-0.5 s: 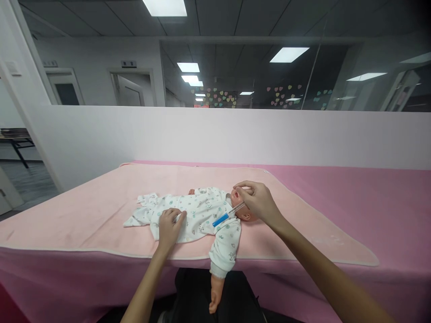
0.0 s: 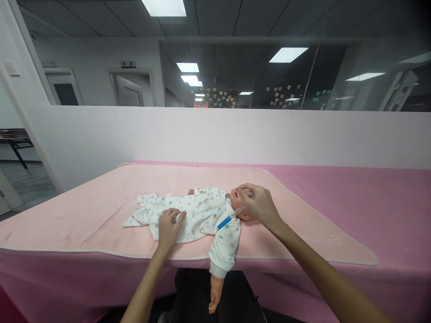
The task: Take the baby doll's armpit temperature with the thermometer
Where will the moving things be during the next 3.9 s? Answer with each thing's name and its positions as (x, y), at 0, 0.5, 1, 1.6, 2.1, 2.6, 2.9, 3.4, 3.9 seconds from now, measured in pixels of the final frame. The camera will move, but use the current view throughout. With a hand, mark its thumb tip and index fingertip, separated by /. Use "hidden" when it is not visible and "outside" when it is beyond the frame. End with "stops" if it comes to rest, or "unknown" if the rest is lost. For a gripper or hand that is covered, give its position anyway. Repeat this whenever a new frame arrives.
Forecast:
thermometer with blue cap: (231, 217) (263, 235) stops
left hand: (185, 213)/(184, 219) (184, 213)/(183, 217) (221, 200)/(222, 199) (218, 206)/(220, 204) stops
right hand: (242, 191)/(235, 193) (275, 221)/(272, 223) (238, 206)/(233, 201) (224, 208)/(222, 197) (224, 206)/(230, 193) (225, 205)/(222, 198) stops

